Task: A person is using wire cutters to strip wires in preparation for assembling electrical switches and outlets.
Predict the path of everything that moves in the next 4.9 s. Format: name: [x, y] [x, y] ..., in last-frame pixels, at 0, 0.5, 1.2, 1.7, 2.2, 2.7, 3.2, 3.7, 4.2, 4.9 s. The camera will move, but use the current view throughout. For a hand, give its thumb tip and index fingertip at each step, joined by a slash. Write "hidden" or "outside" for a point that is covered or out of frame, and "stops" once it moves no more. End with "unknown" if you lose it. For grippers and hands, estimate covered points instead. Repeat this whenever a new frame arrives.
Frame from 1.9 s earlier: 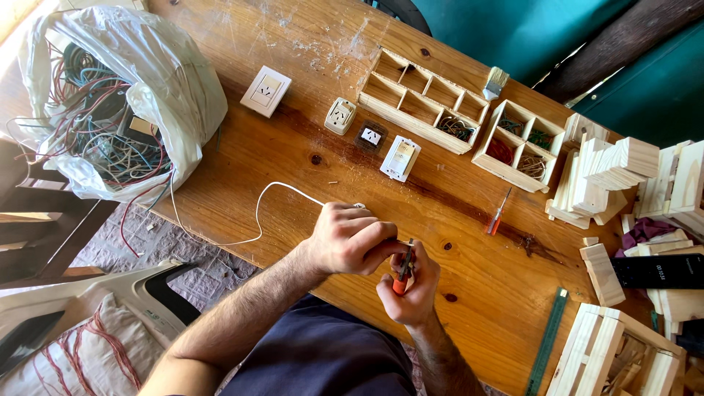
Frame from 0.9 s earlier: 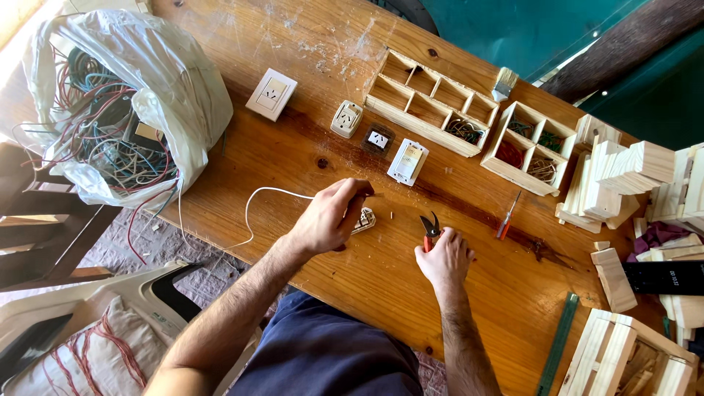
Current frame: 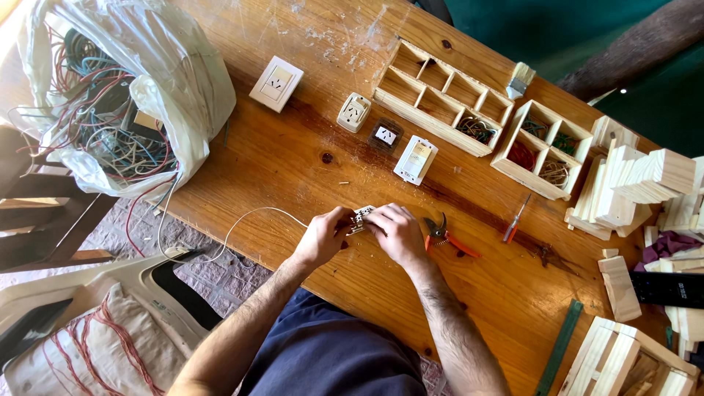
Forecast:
white wire: [236, 223] [231, 233] [232, 248] [231, 245] stops
oval socket with exposed terminals: [361, 219] [345, 222] [346, 220] [345, 219] [346, 218] [344, 218] [344, 219] [344, 219] [343, 222] [342, 227]
left hand: [350, 231]/[356, 217] [347, 232]/[351, 220] [348, 228]/[348, 224] [343, 225]/[345, 221] [342, 226]/[340, 221] [342, 228]/[341, 225] [343, 230]/[342, 227] [342, 230]/[340, 221] [343, 231]/[338, 229] [342, 235]/[336, 232]
right hand: [366, 225]/[365, 219] [353, 231]/[351, 222] [363, 219]/[365, 217] [366, 217]/[367, 215] [366, 215]/[367, 213] [367, 216]/[367, 215] [368, 217]/[367, 216] [366, 218]/[367, 217] stops

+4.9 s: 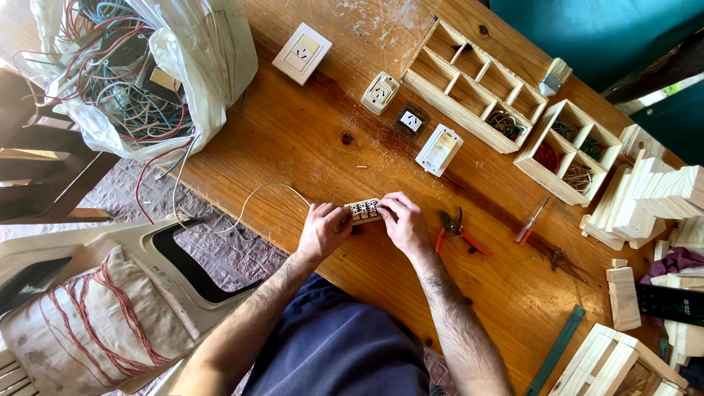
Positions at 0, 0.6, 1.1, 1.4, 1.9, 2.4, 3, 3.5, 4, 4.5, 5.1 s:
red-handled wire cutters: [456, 231] [456, 231] [456, 231] [456, 231] [447, 237] [440, 243] [419, 240] [420, 243] [418, 248] [415, 251] [417, 255]
white wire: [243, 212] [243, 212] [248, 202] [248, 200] [298, 215] [303, 215] [314, 222] [316, 226] [313, 232] [301, 255] [277, 265]
oval socket with exposed terminals: [364, 211] [366, 217] [395, 226] [427, 255] stops
left hand: [355, 219]/[349, 215] [354, 221]/[352, 214] [352, 219]/[352, 213] [350, 207]/[351, 204] [395, 207]/[396, 201] [403, 206]/[400, 203] [419, 221]/[416, 216] [419, 227]/[419, 222] [421, 233]/[422, 228] [414, 234]/[419, 242] [412, 257]/[412, 265]
right hand: [379, 208]/[378, 207] [379, 209]/[377, 209] [381, 208]/[379, 205] [413, 218]/[419, 213] [433, 246]/[474, 239] [436, 268]/[445, 251] [423, 265]/[423, 247] [424, 270]/[420, 253] [427, 278]/[426, 263] [418, 266]/[428, 251] [424, 266]/[431, 257]

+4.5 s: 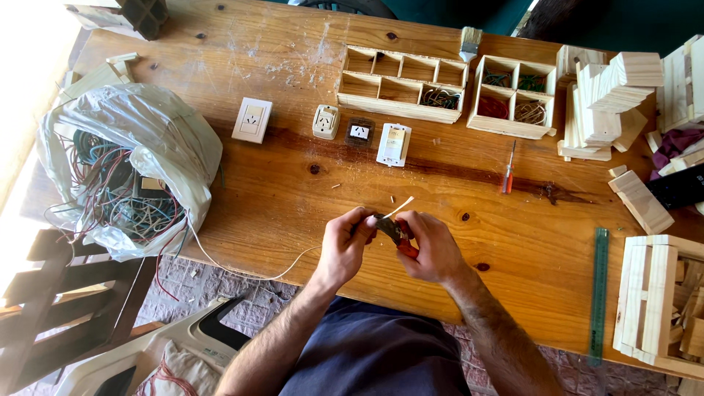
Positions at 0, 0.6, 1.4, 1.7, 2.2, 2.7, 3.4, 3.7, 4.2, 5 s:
red-handled wire cutters: [398, 236] [397, 238] [391, 244] [387, 243] [379, 235] [391, 238] [385, 237] [389, 240] [395, 241] [397, 244]
white wire: [284, 272] [259, 284] [232, 250] [248, 264] [268, 230] [267, 216] [263, 204] [269, 208] [280, 247] [220, 320]
left hand: [374, 217]/[382, 223] [370, 234]/[375, 242] [351, 224]/[356, 225] [351, 238]/[354, 241] [347, 217]/[347, 221] [358, 222]/[360, 217] [359, 222]/[358, 220] [357, 221]/[361, 226] [363, 224]/[366, 249] [363, 230]/[362, 251]
right hand: [395, 245]/[396, 227] [395, 241]/[395, 230] [396, 262]/[391, 248] [389, 254]/[384, 242] [379, 251]/[396, 235] [392, 254]/[391, 244] [391, 248]/[375, 232] [390, 247]/[376, 230] [396, 243]/[383, 225] [383, 247]/[375, 235]

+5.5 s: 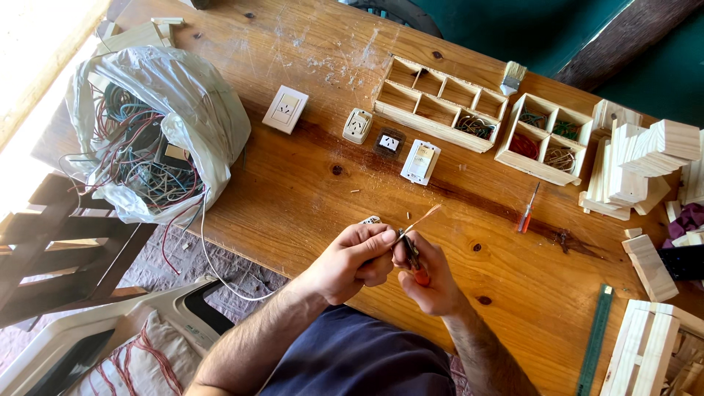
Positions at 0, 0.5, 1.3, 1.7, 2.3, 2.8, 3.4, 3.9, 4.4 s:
red-handled wire cutters: [414, 261] [441, 245] [469, 211] [496, 172] [507, 155] [500, 165] [476, 158] [467, 190] [458, 186]
white wire: [248, 298] [252, 294] [256, 286] [259, 282] [262, 281] [262, 281] [257, 282] stops
left hand: [395, 233]/[395, 254] [395, 232]/[414, 239] [399, 234]/[428, 216] [404, 235]/[434, 219] [404, 240]/[433, 221] [405, 242]/[433, 222] [400, 247]/[427, 229] [389, 244]/[414, 232] [387, 244]/[412, 231]
right hand: [401, 274]/[403, 266] [398, 275]/[403, 259] [417, 265]/[413, 237] [425, 258]/[418, 229] [431, 256]/[426, 230] [431, 256]/[426, 227] [428, 258]/[424, 233] [436, 263]/[434, 236] [435, 265]/[433, 233]

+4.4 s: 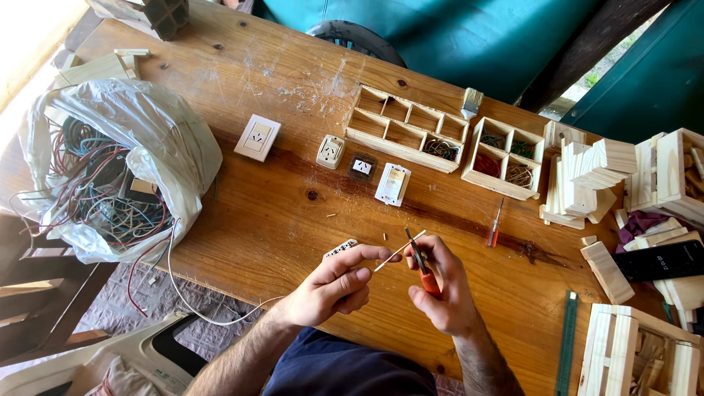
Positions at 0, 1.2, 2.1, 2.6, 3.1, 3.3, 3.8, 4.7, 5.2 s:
red-handled wire cutters: [425, 270] [428, 262] [444, 248] [421, 254] [419, 265] [416, 259] stops
white wire: [229, 323] [230, 325] [238, 322] [247, 314] [249, 313] [252, 310] [247, 313] [220, 304] [222, 303]
left hand: [365, 273]/[389, 257] [364, 276]/[390, 259] [361, 262]/[375, 260] [366, 254]/[376, 254] [368, 258]/[376, 249] [376, 262]/[382, 253] [368, 269]/[366, 266] [320, 268]/[321, 265] [320, 268]/[322, 264]
right hand: [413, 290]/[409, 258] [416, 286]/[410, 257] [429, 274]/[423, 251] [419, 273]/[433, 252] [408, 267]/[429, 250] [406, 252]/[406, 240] [379, 264]/[376, 261] [348, 250]/[348, 248] [350, 249]/[349, 248]

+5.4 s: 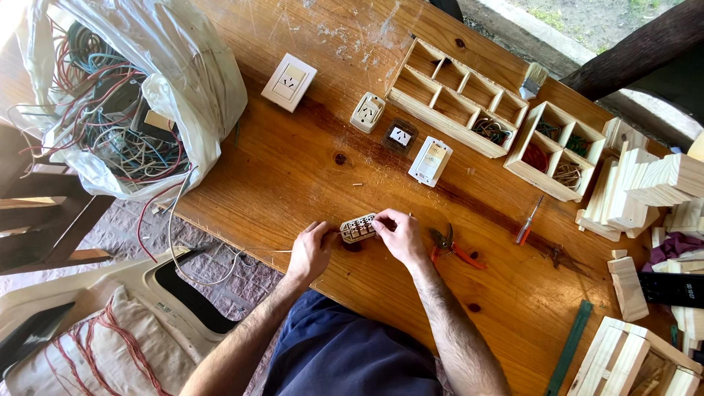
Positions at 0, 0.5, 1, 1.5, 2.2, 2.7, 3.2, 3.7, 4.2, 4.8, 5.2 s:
red-handled wire cutters: [449, 246] [449, 246] [449, 246] [445, 255] [416, 245] [418, 249] [417, 249] [417, 246] [418, 245] [417, 243] [420, 247]
white wire: [235, 260] [239, 256] [241, 257] [274, 253] [284, 256] [282, 256] [284, 259] [288, 263] [291, 265] stops
left hand: [337, 234]/[340, 230] [337, 233]/[339, 232] [337, 231]/[337, 229] [374, 217]/[375, 216] [388, 220]/[388, 219] [390, 225]/[389, 225] [389, 227]/[387, 228] [390, 228]/[387, 230] [392, 227]/[392, 229] [402, 227]/[399, 229] [403, 229]/[401, 232]
right hand: [375, 221]/[373, 221] [375, 222]/[373, 223] [422, 264]/[471, 230] [436, 262]/[438, 246] [401, 254]/[401, 237] [405, 257]/[399, 243] [402, 249]/[401, 229] [399, 248]/[403, 225] [401, 250]/[405, 221] [403, 247]/[404, 216] [404, 255]/[405, 223]

